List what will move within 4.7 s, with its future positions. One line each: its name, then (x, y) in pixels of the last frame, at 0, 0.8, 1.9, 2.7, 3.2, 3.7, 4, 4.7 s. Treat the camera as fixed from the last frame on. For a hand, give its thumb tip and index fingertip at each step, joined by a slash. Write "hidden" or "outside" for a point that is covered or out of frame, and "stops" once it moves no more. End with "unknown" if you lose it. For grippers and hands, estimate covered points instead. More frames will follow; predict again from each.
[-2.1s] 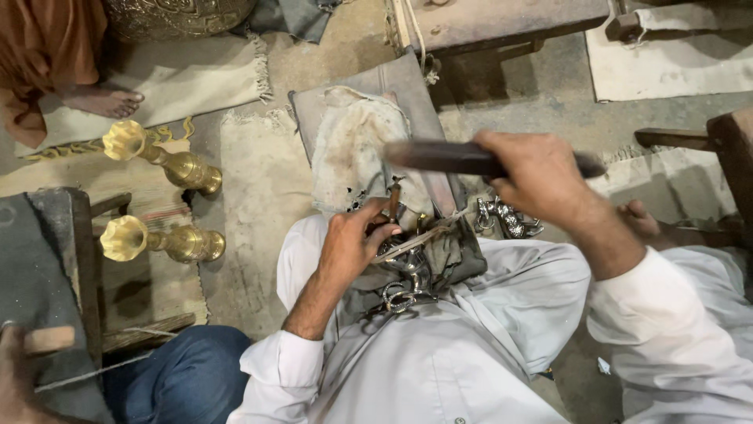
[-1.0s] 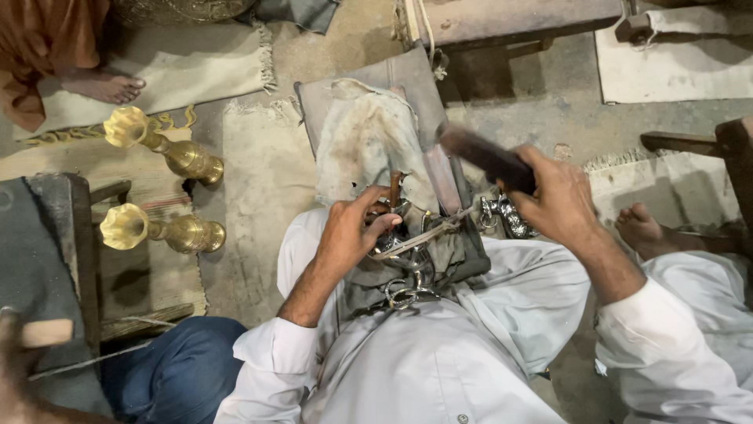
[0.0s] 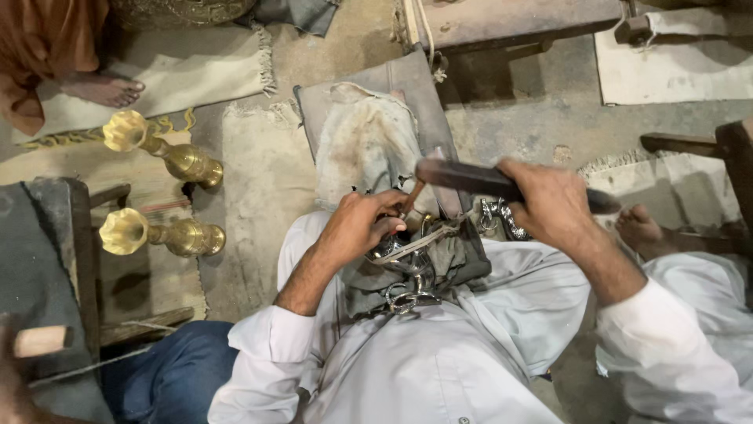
dark wooden striking stick: (515, 186) (513, 162) (478, 211) (461, 140) (464, 146) (489, 137) (490, 142) (511, 174)
small brown chisel: (411, 200) (410, 205) (347, 211) (371, 201) (362, 207) (374, 198) (382, 201) (385, 202)
left hand: (402, 225)/(407, 198) (405, 228)/(407, 200) (370, 224)/(354, 211) (383, 219)/(371, 203) (377, 224)/(364, 211) (385, 221)/(375, 201) (387, 224)/(380, 198) (388, 227)/(383, 201)
right hand: (513, 199)/(501, 167) (497, 197)/(499, 167) (465, 229)/(459, 210) (460, 157)/(436, 131) (453, 162)/(437, 139) (481, 154)/(456, 128) (490, 168)/(471, 139) (508, 191)/(491, 161)

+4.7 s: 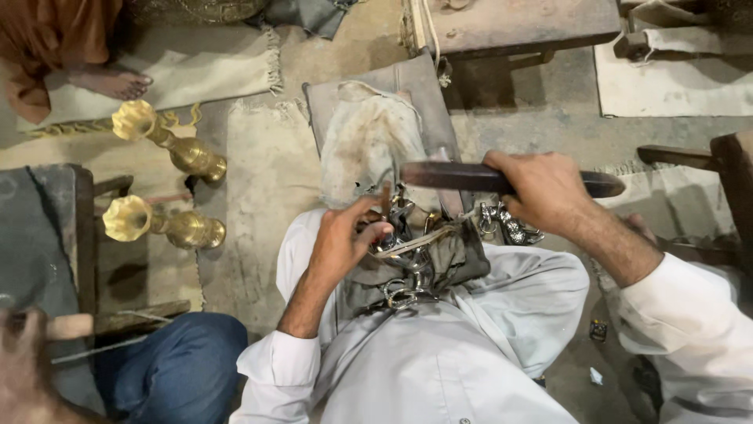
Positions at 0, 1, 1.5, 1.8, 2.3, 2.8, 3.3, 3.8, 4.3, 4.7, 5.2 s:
dark wooden striking stick: (511, 180) (414, 132) (392, 145) (420, 134) (423, 146) (448, 134) (428, 144) (468, 130) (508, 160) (513, 193) (489, 157)
small brown chisel: (386, 203) (351, 210) (347, 221) (351, 223) (354, 222) (353, 222) (355, 217) (371, 200) (399, 193) (406, 201) (376, 208)
left hand: (388, 227)/(383, 201) (373, 224)/(357, 218) (374, 229)/(355, 230) (376, 232)/(356, 231) (377, 227)/(358, 224) (381, 228)/(360, 230) (379, 223)/(360, 221) (388, 219)/(373, 209) (399, 222)/(398, 192) (401, 224)/(400, 200) (388, 228)/(375, 208)
right hand: (507, 196)/(491, 167) (407, 136)/(392, 120) (383, 150)/(364, 133) (386, 152)/(370, 141) (414, 154)/(393, 142) (422, 147)/(409, 135) (423, 152)/(407, 136) (457, 147)/(434, 130) (498, 178)/(487, 150) (505, 203)/(495, 178) (491, 177)/(478, 145)

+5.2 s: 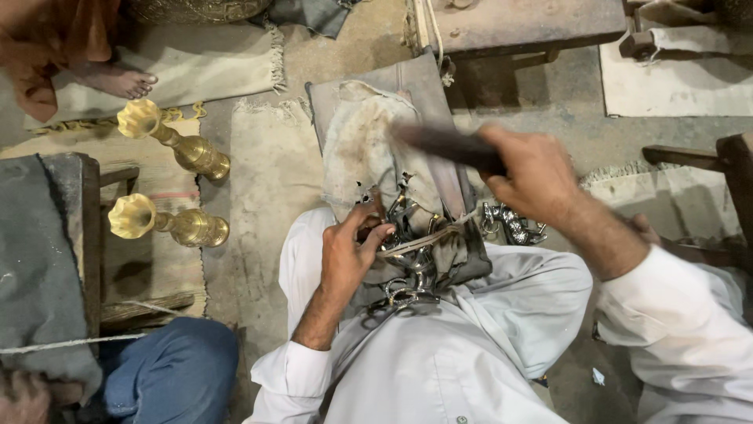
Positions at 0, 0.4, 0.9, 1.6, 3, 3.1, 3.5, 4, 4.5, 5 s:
dark wooden striking stick: (492, 157) (514, 167) (522, 197) (432, 137) (479, 251) (478, 240) (431, 191) (425, 128) (479, 132) (500, 150)
small brown chisel: (379, 207) (406, 206) (380, 210) (357, 217) (339, 219) (340, 216) (354, 225) (355, 213) (369, 201) (384, 203)
left hand: (390, 227)/(377, 207) (406, 228)/(404, 199) (391, 224)/(381, 207) (379, 228)/(361, 222) (357, 230)/(343, 213) (364, 226)/(349, 211) (369, 226)/(354, 225) (376, 222)/(359, 214) (386, 221)/(376, 205) (392, 225)/(387, 206)
right hand: (494, 176)/(481, 144) (519, 199)/(507, 163) (520, 215)/(505, 182) (433, 146)/(414, 133) (461, 266)/(460, 250) (461, 260)/(459, 239) (430, 213)/(417, 184) (387, 151)/(379, 142) (466, 152)/(439, 131) (496, 171)/(468, 141)

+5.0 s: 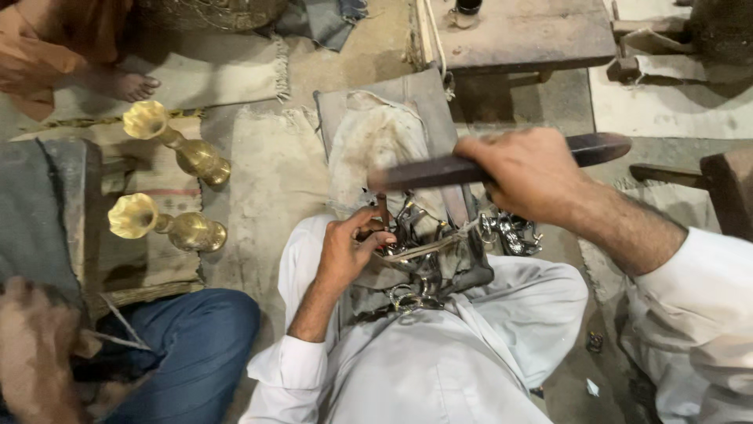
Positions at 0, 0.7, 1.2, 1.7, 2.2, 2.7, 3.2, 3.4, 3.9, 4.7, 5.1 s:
dark wooden striking stick: (499, 163) (531, 200) (523, 226) (511, 226) (512, 226) (533, 229) (527, 232) (493, 213) (480, 160) (531, 222) (515, 242)
small brown chisel: (384, 212) (392, 229) (393, 232) (390, 243) (386, 247) (412, 231) (363, 221) (353, 227) (369, 222) (408, 236) (409, 227)
left hand: (391, 234)/(386, 215) (397, 246)/(398, 226) (389, 248)/(392, 230) (375, 252)/(390, 240) (374, 259)/(390, 242) (399, 251)/(410, 229) (381, 234)/(371, 222) (374, 237)/(361, 226) (383, 237)/(370, 224) (382, 254)/(407, 231) (401, 248)/(407, 223)
right hand: (494, 182)/(467, 153) (518, 222)/(522, 192) (519, 241)/(514, 205) (516, 230)/(498, 204) (513, 228)/(492, 203) (521, 240)/(523, 207) (520, 246)/(504, 210) (484, 228)/(472, 194) (453, 165)/(433, 157) (525, 241)/(511, 205) (513, 258)/(507, 224)

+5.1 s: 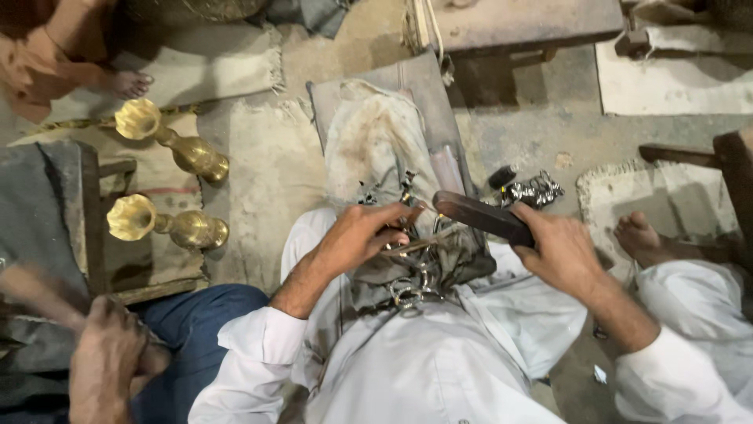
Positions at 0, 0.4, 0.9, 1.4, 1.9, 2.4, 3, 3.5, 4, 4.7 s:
dark wooden striking stick: (520, 230) (531, 216) (524, 233) (493, 169) (536, 193) (523, 215) (520, 208) (467, 168) (512, 157) (497, 217)
small brown chisel: (411, 218) (419, 219) (369, 214) (380, 220) (414, 221) (416, 213) (368, 215) (370, 221) (395, 206) (402, 212)
left hand: (403, 239)/(409, 214) (408, 240)/(417, 215) (385, 227)/(376, 212) (389, 236)/(382, 213) (405, 240)/(412, 217) (404, 234)/(414, 211) (385, 224)/(376, 210) (386, 231)/(372, 220) (394, 229)/(392, 202) (402, 232)/(402, 205)
right hand: (518, 246)/(512, 212) (527, 234)/(526, 198) (518, 248)/(505, 211) (483, 176)/(462, 157) (520, 223)/(520, 192) (509, 223)/(517, 194) (512, 220)/(492, 190) (462, 173)/(439, 158) (501, 184)/(491, 153) (485, 236)/(491, 200)

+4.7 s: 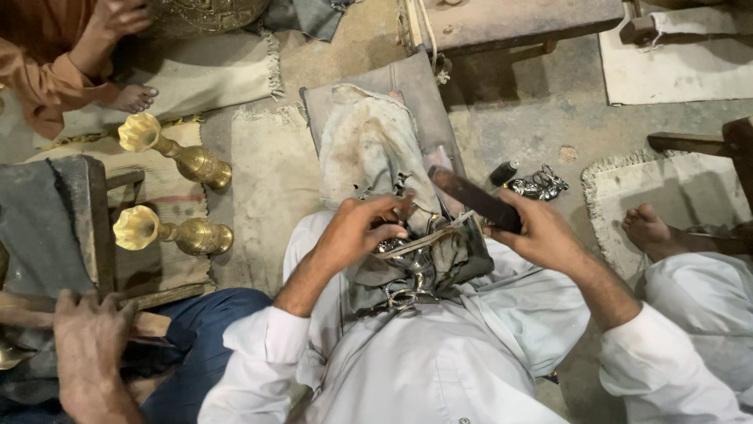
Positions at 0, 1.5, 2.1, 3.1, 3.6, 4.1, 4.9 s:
dark wooden striking stick: (500, 214) (460, 144) (485, 150) (432, 120) (410, 135) (479, 176) (455, 220)
small brown chisel: (402, 212) (360, 212) (391, 203) (366, 210) (359, 217) (341, 228) (362, 229)
beige rope loop: (424, 240) (424, 240) (424, 240) (424, 240) (424, 240) (424, 240) (407, 225)
left hand: (403, 232)/(402, 205) (382, 225)/(366, 218) (400, 225)/(389, 207) (383, 225)/(368, 215) (383, 223)/(363, 220) (355, 236)/(353, 230) (376, 240)/(369, 222)
right hand: (488, 233)/(493, 197) (459, 155)/(441, 131) (487, 165)/(466, 134) (436, 134)/(422, 98) (418, 148)/(397, 123) (480, 198)/(465, 169) (434, 238)/(450, 211)

